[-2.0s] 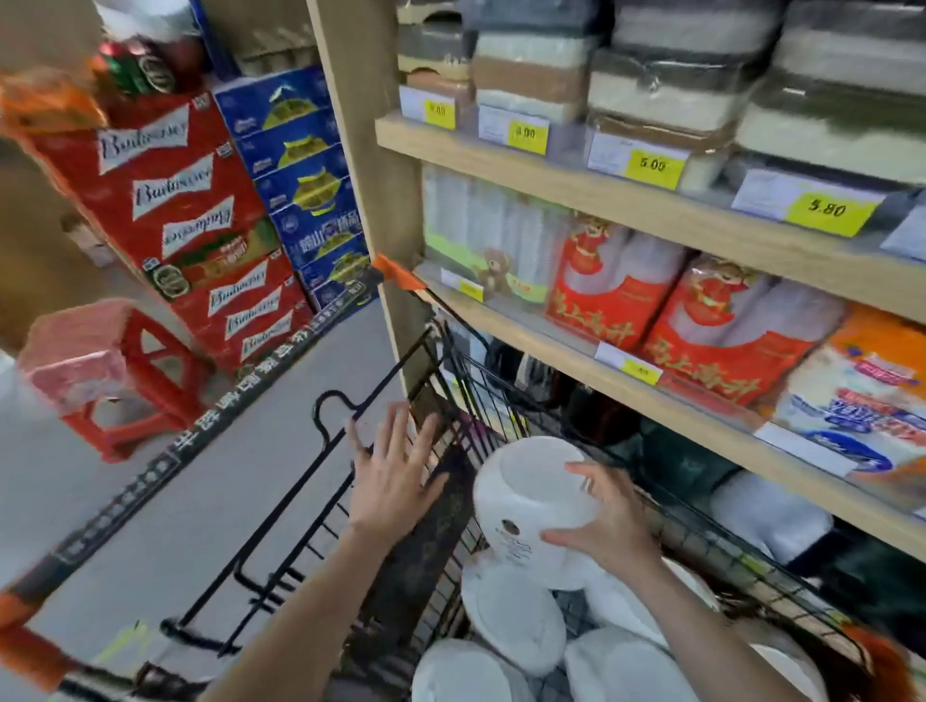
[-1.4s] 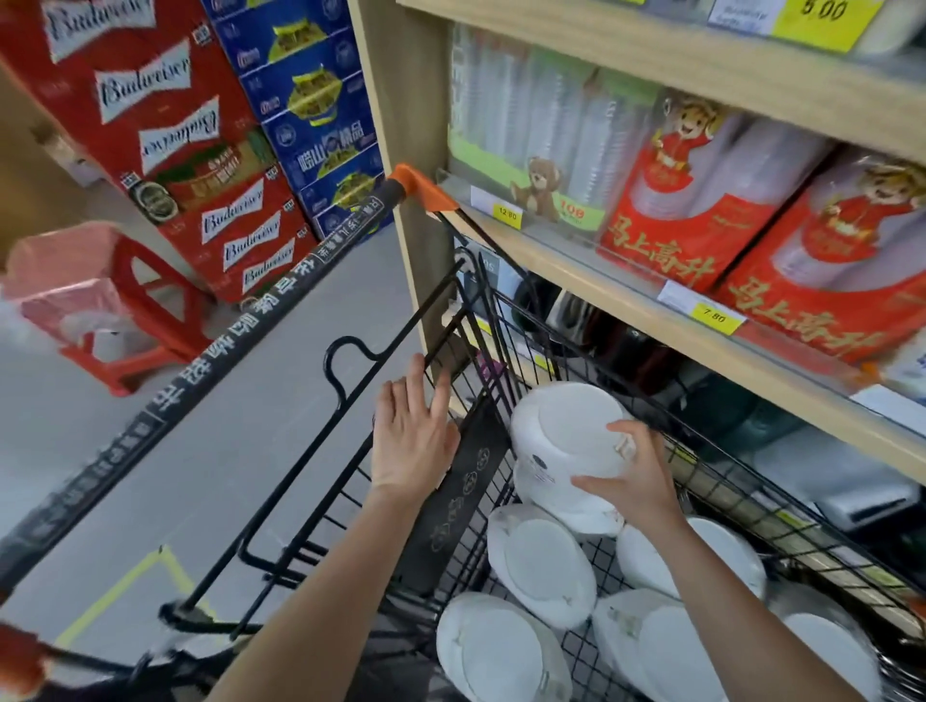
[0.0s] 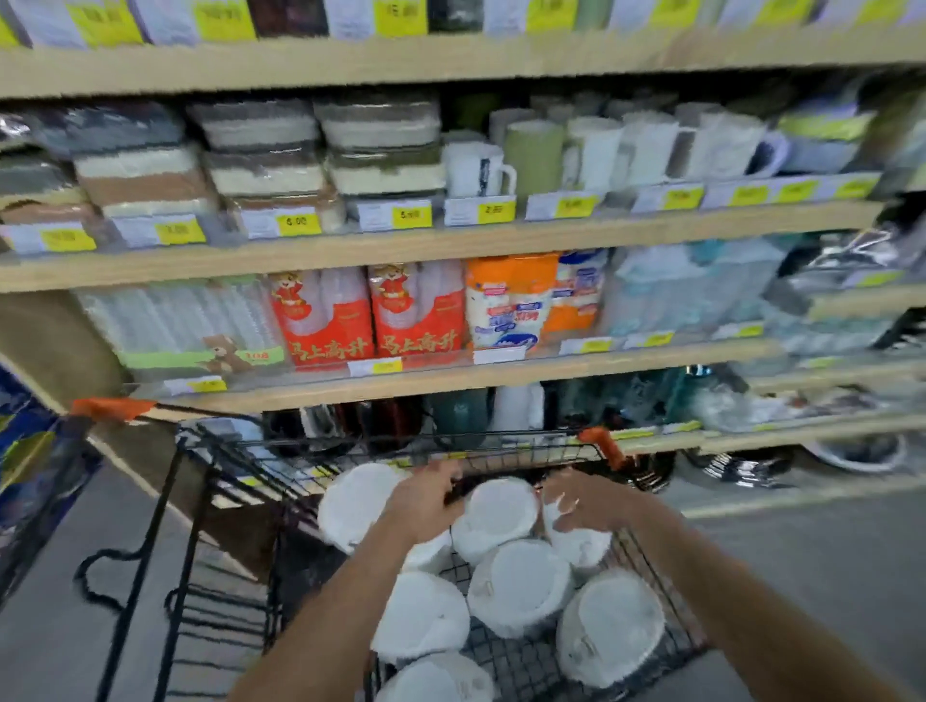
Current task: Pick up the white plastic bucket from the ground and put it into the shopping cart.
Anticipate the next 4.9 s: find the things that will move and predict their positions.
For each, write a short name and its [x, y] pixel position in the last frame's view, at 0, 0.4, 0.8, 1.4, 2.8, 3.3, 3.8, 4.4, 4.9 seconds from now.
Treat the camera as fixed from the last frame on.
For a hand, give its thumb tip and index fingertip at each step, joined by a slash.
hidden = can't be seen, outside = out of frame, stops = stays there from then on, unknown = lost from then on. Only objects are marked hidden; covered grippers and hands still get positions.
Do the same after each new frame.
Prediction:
left hand: [464, 495]/[455, 475] [736, 513]/[731, 495] outside outside outside outside outside outside outside
right hand: [552, 523]/[543, 503] [871, 598]/[859, 580] outside outside outside outside outside outside outside

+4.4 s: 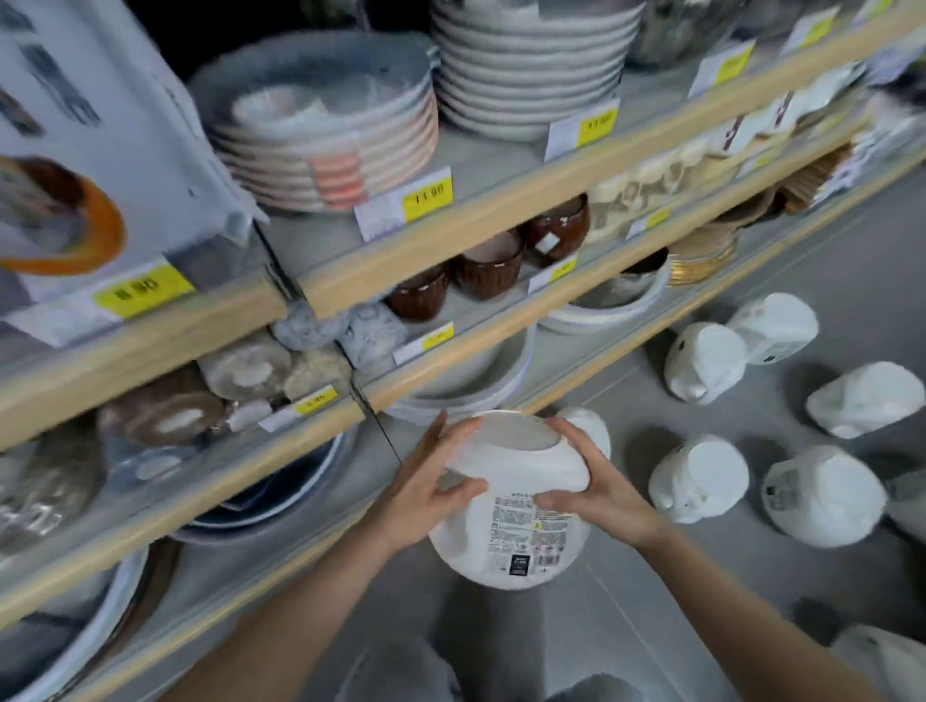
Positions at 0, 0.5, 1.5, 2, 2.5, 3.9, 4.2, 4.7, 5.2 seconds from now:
white plastic bucket: [509, 499] [359, 590] hidden hidden hidden hidden hidden hidden hidden

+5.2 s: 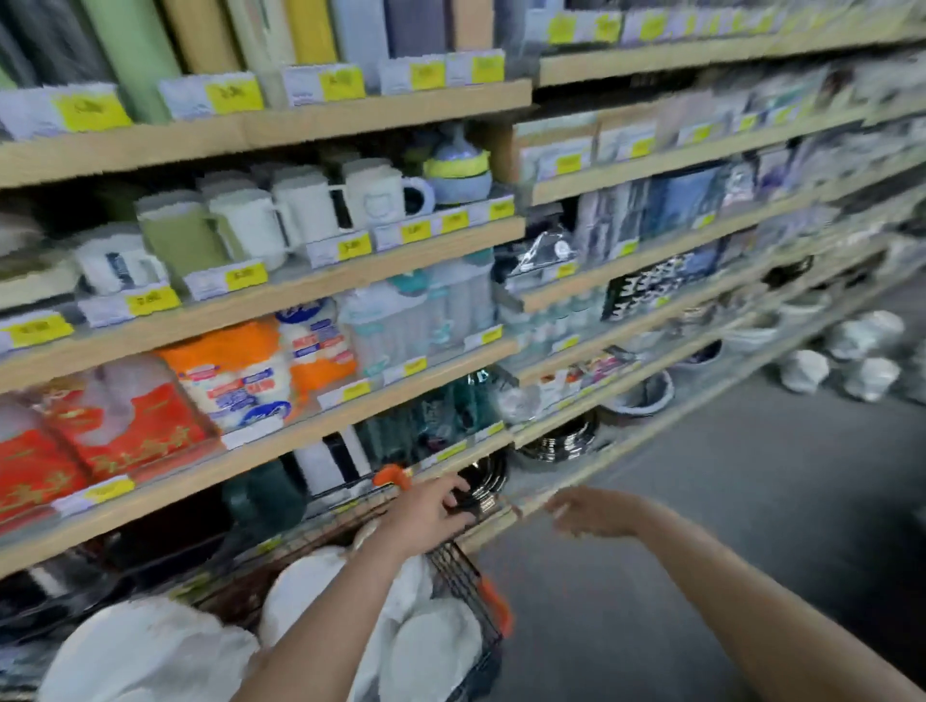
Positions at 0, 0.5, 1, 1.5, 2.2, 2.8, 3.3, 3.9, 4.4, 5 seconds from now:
left hand: [475, 511]/[470, 486] [752, 431]/[743, 418] [833, 348]/[830, 339] [911, 307]/[911, 301] outside outside outside outside outside outside
right hand: [551, 522]/[541, 509] [838, 446]/[826, 436] [922, 391]/[923, 381] outside outside outside outside outside outside outside

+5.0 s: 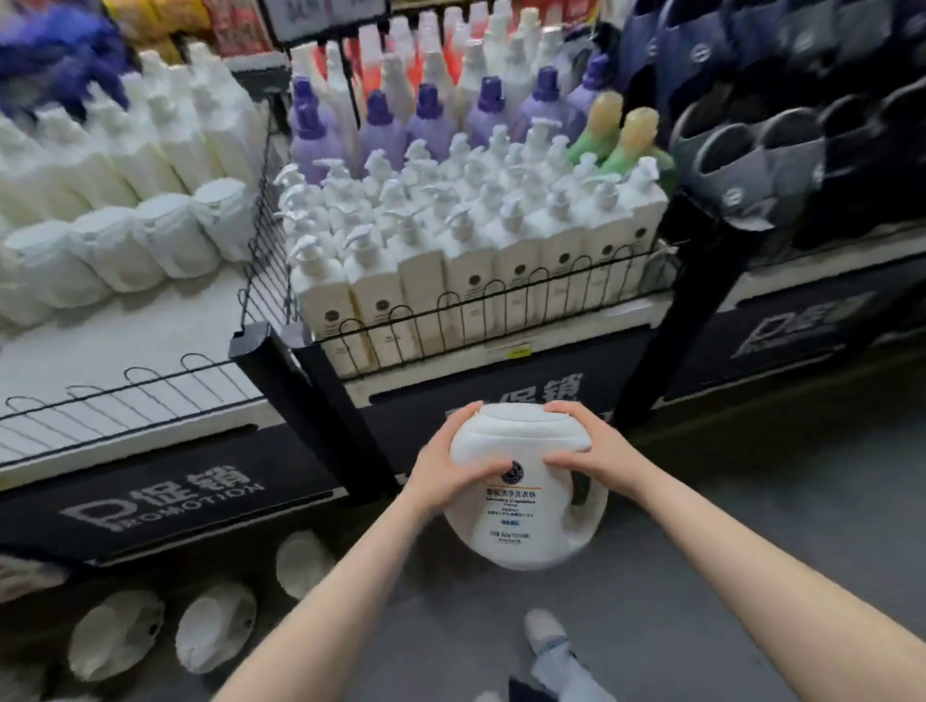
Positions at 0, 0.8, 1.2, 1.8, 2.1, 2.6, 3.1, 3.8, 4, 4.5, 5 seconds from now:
white plastic bucket: [522, 486] outside outside outside outside outside outside outside outside hidden hidden
left hand: [512, 461]/[488, 401] outside outside outside outside outside outside outside outside outside outside
right hand: [542, 460]/[540, 410] outside outside outside outside outside outside outside outside outside outside

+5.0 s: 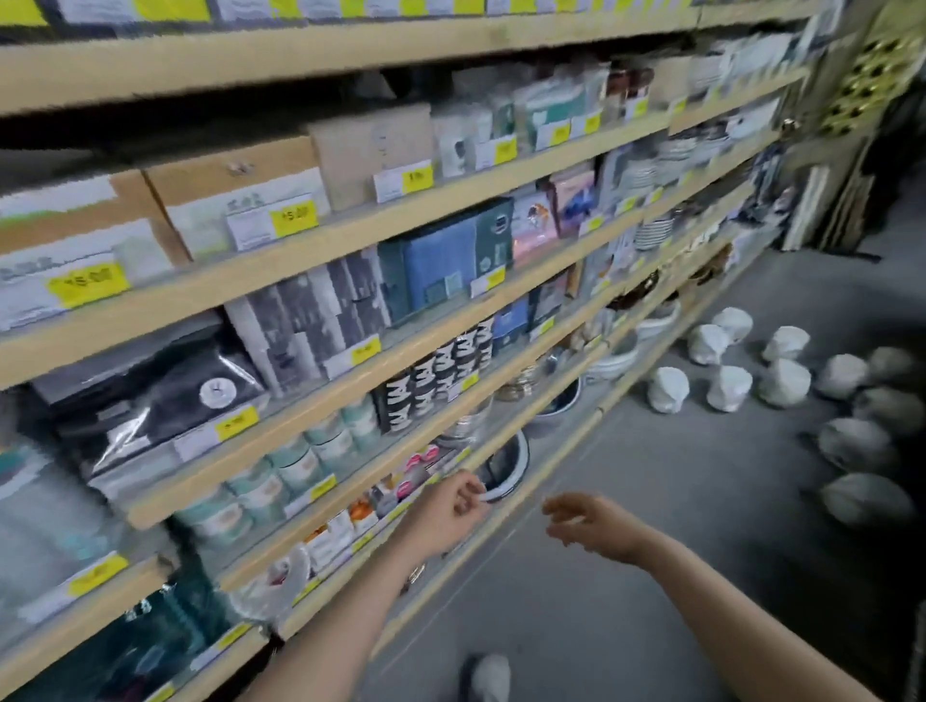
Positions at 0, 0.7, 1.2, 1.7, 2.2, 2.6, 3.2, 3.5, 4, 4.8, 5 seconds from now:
white plastic bucket: [667, 389] [667, 389] [667, 389] [667, 389] [667, 389] [670, 386] [662, 394] [665, 381] [686, 305] [747, 341] [755, 389]
left hand: [483, 505]/[482, 494] [677, 341]/[678, 336] [759, 304]/[756, 298] [737, 279]/[730, 276] [703, 320]/[689, 315] [684, 378]/[668, 371] [677, 395]/[661, 377] [677, 375]/[655, 362] [704, 292]/[673, 283] [795, 304]/[749, 315] [815, 349]/[769, 370]
right hand: [550, 530]/[544, 515] [736, 369]/[734, 369] [832, 318]/[829, 316] [803, 283]/[796, 280] [734, 312]/[721, 304] [677, 365]/[668, 361] [684, 394]/[668, 373] [685, 377]/[668, 357] [716, 292]/[688, 273] [788, 298]/[743, 296] [801, 337]/[758, 341]

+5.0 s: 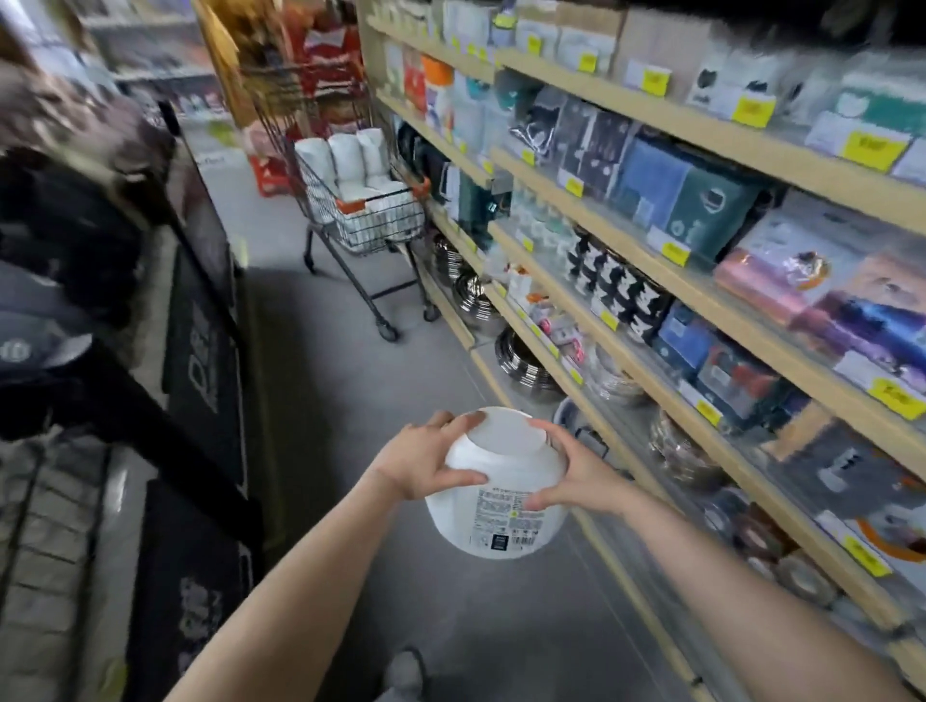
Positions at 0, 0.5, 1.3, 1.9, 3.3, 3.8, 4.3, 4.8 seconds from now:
white plastic bucket: [498, 482] [386, 324] [347, 183] [344, 119] [376, 135] [370, 126] [362, 115] hidden
left hand: [487, 473]/[480, 409] [373, 306]/[369, 277] [338, 168]/[336, 156] [340, 113]/[345, 101] [357, 143]/[366, 129] [358, 140]/[368, 130] [386, 122]/[394, 122] [384, 185]/[395, 186]
right hand: [524, 508]/[521, 424] [406, 326]/[399, 280] [359, 181]/[356, 158] [349, 124]/[356, 101] [373, 157]/[390, 140] [371, 142]/[386, 139] [380, 130]/[389, 133] [364, 200]/[370, 203]

